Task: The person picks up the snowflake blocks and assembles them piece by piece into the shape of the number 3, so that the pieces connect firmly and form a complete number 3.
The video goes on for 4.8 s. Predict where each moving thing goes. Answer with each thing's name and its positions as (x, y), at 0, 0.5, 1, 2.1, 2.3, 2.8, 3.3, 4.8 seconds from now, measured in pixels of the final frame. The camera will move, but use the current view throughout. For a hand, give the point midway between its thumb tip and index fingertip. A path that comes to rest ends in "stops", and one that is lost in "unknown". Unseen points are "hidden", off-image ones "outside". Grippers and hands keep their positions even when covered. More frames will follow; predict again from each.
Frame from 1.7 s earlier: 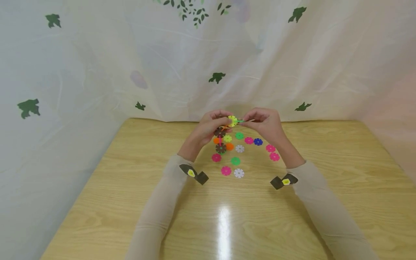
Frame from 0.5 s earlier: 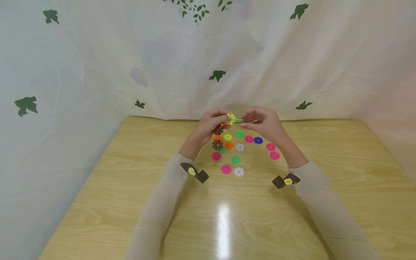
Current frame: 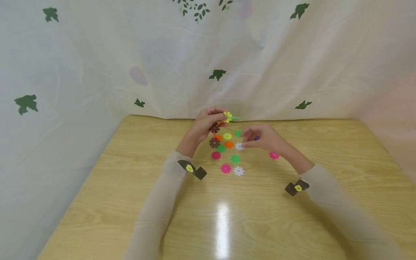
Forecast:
white snowflake block: (239, 171) (239, 171) (239, 171) (245, 118) (244, 115) (241, 116) stops
right hand: (242, 142) (238, 170) (238, 173) (245, 117) (246, 114) (244, 115) stops

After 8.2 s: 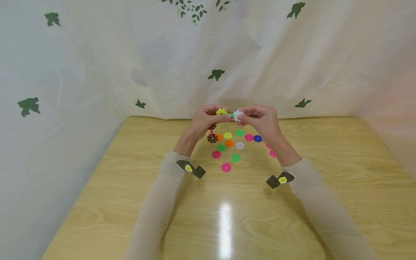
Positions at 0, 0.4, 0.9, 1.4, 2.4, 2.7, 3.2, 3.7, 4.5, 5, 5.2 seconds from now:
multicolored snowflake block chain: (214, 125) (212, 124) (214, 125) (215, 125) (216, 125) (218, 126) (224, 138) (218, 137) (219, 138) (222, 141) (224, 143)
white snowflake block: (239, 116) (239, 114) (238, 115) (240, 114) (238, 115) (239, 115) (235, 123) (229, 122) (228, 122) (232, 125) (233, 127)
green snowflake block: (236, 157) (236, 157) (236, 157) (236, 157) (236, 157) (236, 157) (236, 157) (236, 157) (236, 158) (243, 148) (245, 134)
left hand: (230, 115) (227, 113) (229, 113) (232, 113) (232, 113) (232, 113) (234, 123) (227, 121) (225, 122) (229, 125) (231, 127)
right hand: (239, 114) (239, 112) (239, 113) (241, 112) (239, 113) (241, 113) (238, 121) (236, 138) (237, 158) (244, 148) (244, 134)

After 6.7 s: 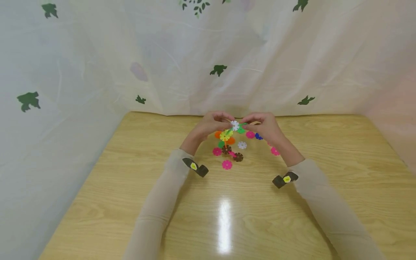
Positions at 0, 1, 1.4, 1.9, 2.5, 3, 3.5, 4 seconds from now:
right hand: (242, 124) (243, 127) (243, 127) (243, 128) (243, 125) (246, 139) (242, 145) (244, 147)

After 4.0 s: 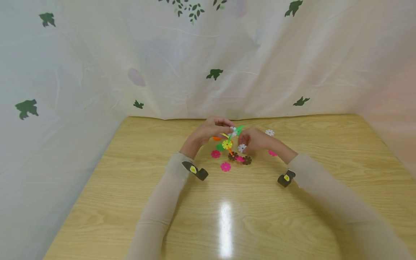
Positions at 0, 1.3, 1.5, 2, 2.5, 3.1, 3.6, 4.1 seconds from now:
white snowflake block: (233, 131) (232, 132) (233, 131) (234, 132) (234, 133) (230, 138) stops
white snowflake block: (242, 148) (247, 124) (246, 124) (246, 125) (246, 124) (243, 125) (242, 127) (241, 128)
right hand: (242, 149) (248, 122) (248, 123) (247, 122) (246, 122) (244, 123) (242, 125) (241, 127)

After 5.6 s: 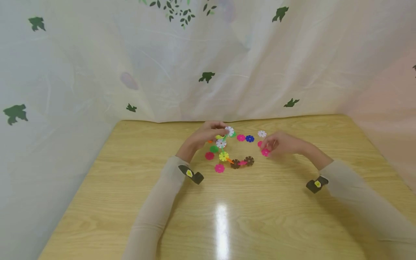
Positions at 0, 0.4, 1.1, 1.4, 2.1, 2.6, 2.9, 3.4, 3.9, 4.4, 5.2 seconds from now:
pink snowflake block: (265, 152) (266, 152) (267, 151) (266, 148) (240, 129) (239, 129) (238, 131) stops
right hand: (265, 154) (265, 155) (267, 152) (265, 145) (240, 129) (239, 130) (238, 131) (237, 133) (236, 134) (243, 133) (261, 144)

